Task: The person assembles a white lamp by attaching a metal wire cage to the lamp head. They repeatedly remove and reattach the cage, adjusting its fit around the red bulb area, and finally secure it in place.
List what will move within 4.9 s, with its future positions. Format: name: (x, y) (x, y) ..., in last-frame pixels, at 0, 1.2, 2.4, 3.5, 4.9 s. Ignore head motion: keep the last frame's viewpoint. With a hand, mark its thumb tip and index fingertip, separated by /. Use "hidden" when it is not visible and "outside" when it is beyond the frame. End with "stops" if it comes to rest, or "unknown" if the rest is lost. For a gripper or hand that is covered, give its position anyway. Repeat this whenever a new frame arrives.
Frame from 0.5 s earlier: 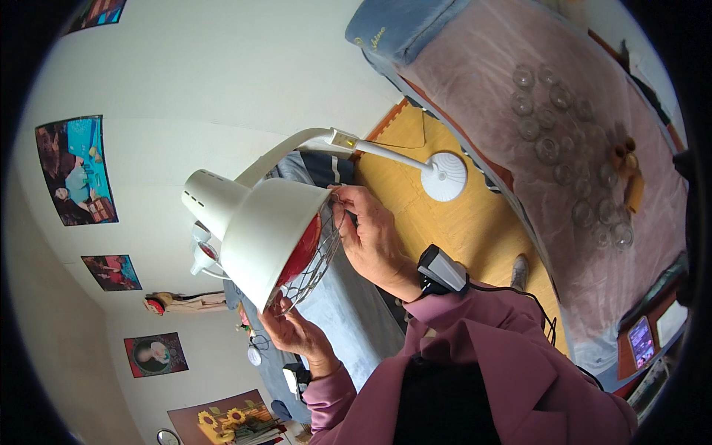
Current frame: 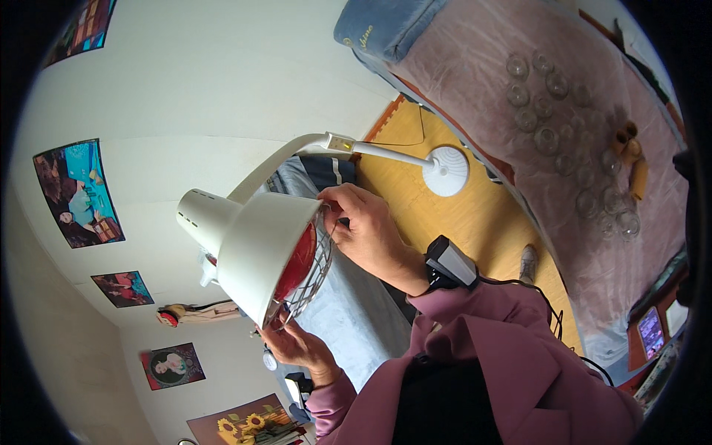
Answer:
white heat lamp: (258, 250) (263, 240) (239, 263) (231, 239) (228, 250)
metal wire cage: (308, 273) (324, 273) (311, 299) (337, 288) (331, 284)
left hand: (281, 317)/(268, 306) (281, 316)/(259, 305) (319, 277)/(321, 228) (319, 294)/(322, 228) (320, 302)/(318, 252)
right hand: (331, 217)/(324, 197) (354, 215)/(352, 231) (325, 243)/(328, 244) (341, 262)/(335, 276) (338, 256)/(336, 276)

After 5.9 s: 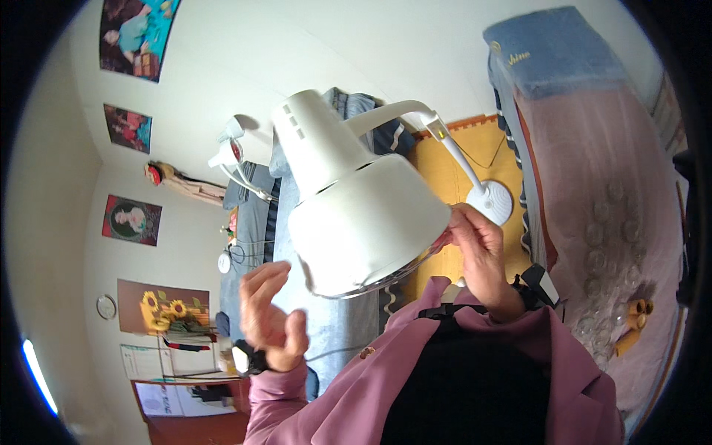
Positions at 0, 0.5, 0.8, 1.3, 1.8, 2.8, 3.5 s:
white heat lamp: (356, 211) (400, 166) (426, 150) (420, 110) (357, 76) (369, 108) (381, 175)
metal wire cage: (384, 283) (428, 232) (456, 212) (450, 169) (379, 105) (387, 152) (404, 231)
left hand: (304, 305)/(283, 271) (375, 243)/(354, 225) (390, 233)/(363, 216) (404, 187)/(400, 173) (337, 145)/(359, 145) (318, 199)/(293, 176) (349, 248)/(326, 218)
right hand: (453, 213)/(435, 224) (495, 192)/(481, 193) (521, 177)/(504, 163) (505, 176)/(478, 149) (406, 131)/(399, 123) (402, 152)/(393, 144) (416, 195)/(419, 174)

